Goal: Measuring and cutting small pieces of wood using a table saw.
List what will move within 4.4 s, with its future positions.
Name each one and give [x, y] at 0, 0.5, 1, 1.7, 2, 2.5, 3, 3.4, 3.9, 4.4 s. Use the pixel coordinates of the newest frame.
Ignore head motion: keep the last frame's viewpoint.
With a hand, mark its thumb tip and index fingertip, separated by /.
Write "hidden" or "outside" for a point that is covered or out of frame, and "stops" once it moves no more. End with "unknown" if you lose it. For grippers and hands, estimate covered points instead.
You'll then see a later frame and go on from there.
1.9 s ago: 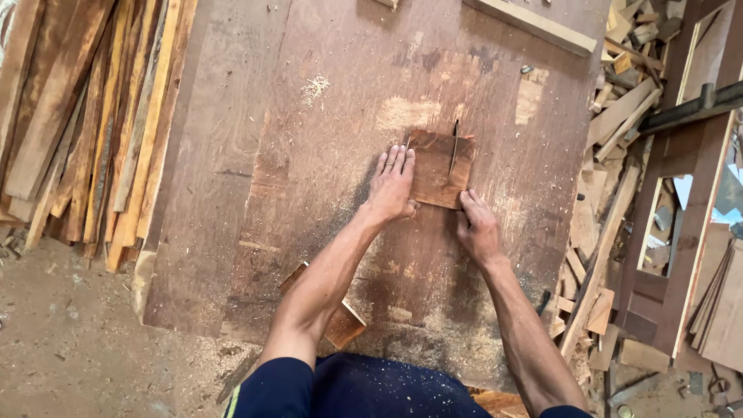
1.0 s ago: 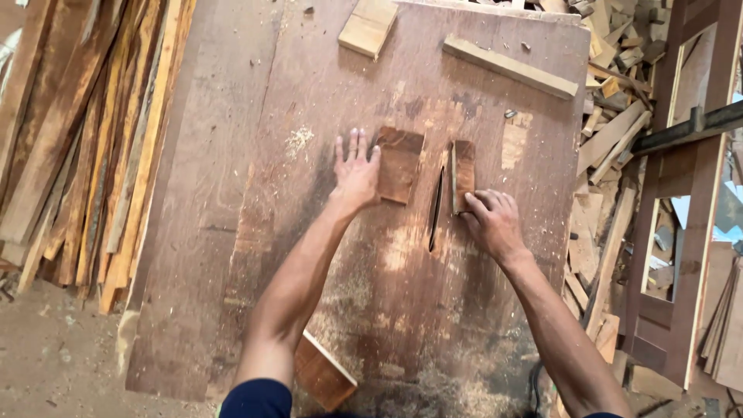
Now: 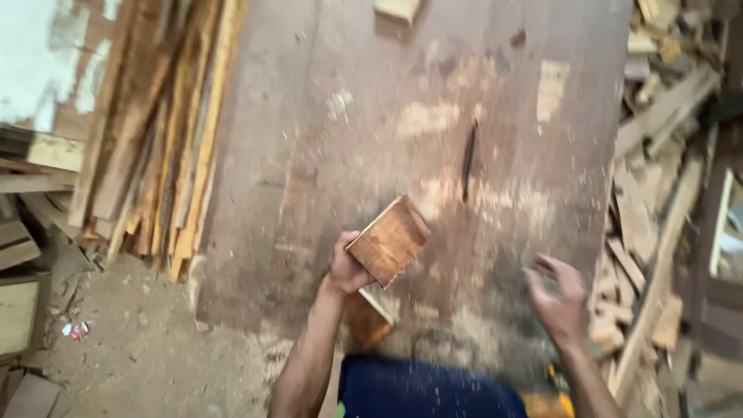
square reddish-brown wood block: [389, 240] [446, 317] [447, 299] [433, 370] [436, 380] [440, 354] [443, 304] [444, 291] [444, 339] [440, 319]
left hand: [356, 230]/[394, 231] [420, 349]/[408, 295] [427, 327]/[410, 294] [416, 389]/[418, 365] [415, 403]/[422, 374] [419, 367]/[416, 339] [416, 326]/[409, 301] [417, 311]/[409, 290] [413, 379]/[407, 360] [411, 328]/[421, 307]
right hand: [526, 275]/[543, 257] [464, 359]/[480, 300] [472, 336]/[480, 287] [467, 402]/[471, 344] [471, 415]/[474, 358] [473, 392]/[476, 326] [465, 340]/[478, 284] [465, 327]/[479, 273] [438, 409]/[486, 366] [452, 366]/[457, 303]

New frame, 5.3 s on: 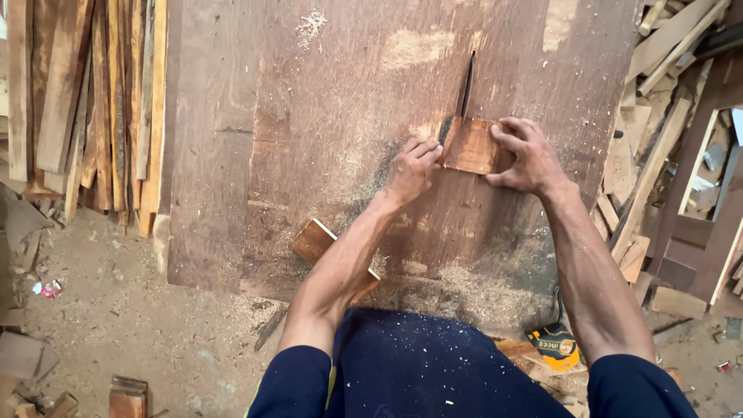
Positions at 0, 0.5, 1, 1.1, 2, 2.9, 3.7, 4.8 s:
square reddish-brown wood block: [472, 145] [473, 138] [481, 205] [461, 221] [452, 193] [451, 181] [402, 164] hidden
dark-edged wood offcut: hidden [448, 131] hidden hidden hidden hidden outside hidden
left hand: [435, 164]/[439, 151] [436, 157]/[439, 140] [300, 109]/[292, 107] [388, 193]/[373, 172] [427, 223]/[417, 176] [425, 204]/[423, 168] [379, 187]/[386, 176] unknown
right hand: [489, 182]/[492, 130] [489, 173]/[491, 122] [483, 245]/[495, 188] [464, 257]/[479, 197] [471, 236]/[490, 171] [478, 219]/[488, 168] [579, 160]/[600, 119] outside

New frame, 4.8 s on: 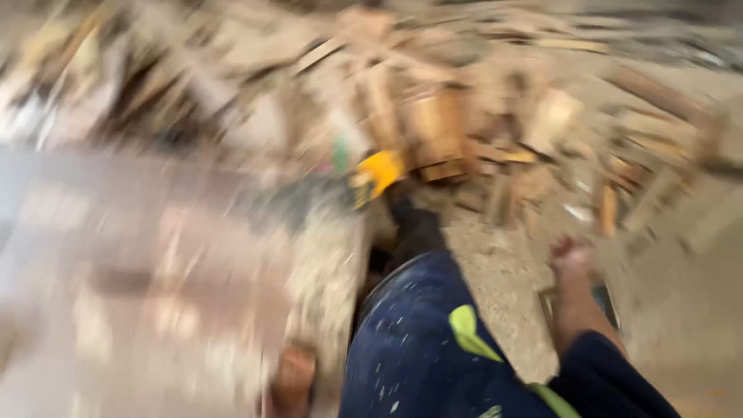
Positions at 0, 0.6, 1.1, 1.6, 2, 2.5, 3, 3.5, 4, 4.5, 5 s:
reddish-brown rectangular wood piece: [293, 379] [281, 331] [272, 376] [273, 374] [283, 361] [284, 364] [284, 362] [262, 337] [212, 334] [197, 335] [190, 345]
yellow and black tape measure: [371, 179] [353, 192] [332, 326] [308, 261] [302, 257] [314, 269] [315, 284] [283, 269] [223, 270] [207, 279] [204, 293]
right hand: [582, 235]/[568, 235] [346, 232]/[322, 197] [303, 379]/[303, 353] [275, 320]/[274, 295] [270, 311]/[275, 294] [281, 309]/[280, 307] [278, 313]/[278, 311] [253, 293]/[254, 292] [200, 290]/[198, 291] [186, 290]/[182, 292] [189, 292]/[192, 291]

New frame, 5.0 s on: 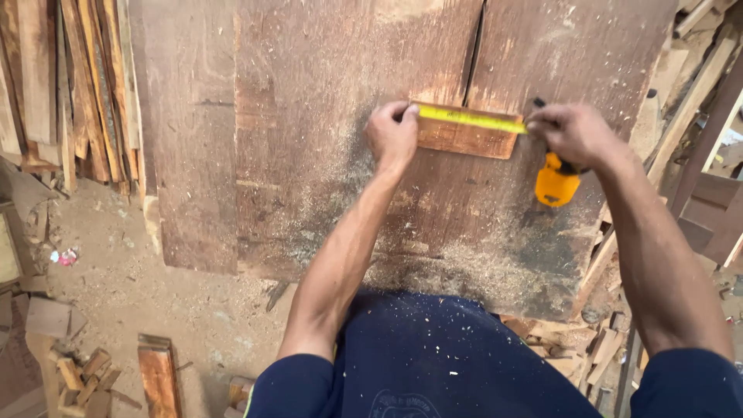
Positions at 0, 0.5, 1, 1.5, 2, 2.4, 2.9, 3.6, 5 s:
reddish-brown rectangular wood piece: [464, 132] [471, 153] [467, 152] [470, 142] [469, 123] [472, 111] [402, 244] [470, 278] [488, 290]
small reddish-brown wood square: hidden hidden hidden hidden hidden hidden [487, 242] hidden [468, 326]
yellow and black tape measure: [560, 173] [526, 304] [525, 339] [519, 364] stops
left hand: [412, 112]/[409, 113] [424, 175]/[419, 148] [418, 168]/[418, 147] [419, 157]/[419, 137] [417, 135]/[421, 112] [419, 117]/[426, 97] [387, 257]/[376, 247] [455, 297]/[447, 261] [465, 313]/[473, 265]
right hand: [535, 134]/[527, 130] [502, 277]/[497, 249] [513, 325]/[509, 284] [501, 179]/[520, 122] [500, 154]/[512, 109] [500, 145]/[519, 99] [526, 235]/[506, 259] [492, 312]/[501, 277] [492, 349]/[500, 337]

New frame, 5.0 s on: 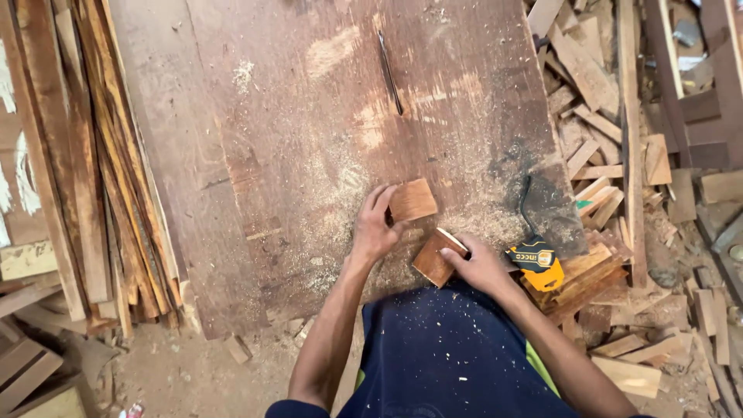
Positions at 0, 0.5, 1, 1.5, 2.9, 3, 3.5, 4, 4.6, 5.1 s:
reddish-brown rectangular wood piece: [411, 201] [457, 221] [472, 198] [424, 122] [470, 136] [512, 176] [631, 377] outside outside outside
small reddish-brown wood square: [439, 258] [465, 256] [461, 240] [433, 268] stops
left hand: [408, 230]/[393, 188] [425, 216]/[456, 228] [450, 248]/[459, 223] [387, 233]/[381, 221] [388, 223]/[383, 212] [392, 217]/[389, 207] [473, 228]/[479, 216] [550, 249]/[547, 239] [531, 244]/[528, 239] [538, 237]/[537, 232]
right hand: [445, 253]/[453, 244] [477, 239]/[475, 215] [467, 224]/[487, 173] [439, 143]/[424, 114] [495, 131]/[464, 129] [545, 177]/[506, 163] [644, 396]/[633, 359] outside [537, 330]/[533, 329] [526, 293]/[543, 310]

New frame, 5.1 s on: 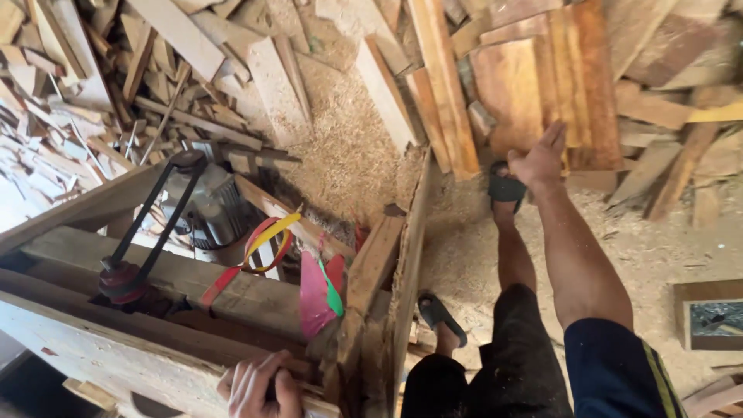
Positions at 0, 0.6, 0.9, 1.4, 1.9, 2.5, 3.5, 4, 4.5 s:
wide golden-orange wood board: [510, 96] [497, 81] [487, 122] outside outside outside outside outside outside
left hand: [285, 367]/[283, 351] [300, 353]/[295, 334] [273, 382]/[268, 367] outside outside outside outside outside outside
right hand: [510, 151]/[559, 120] [493, 122]/[509, 126] [501, 155]/[513, 148] outside outside outside outside outside outside

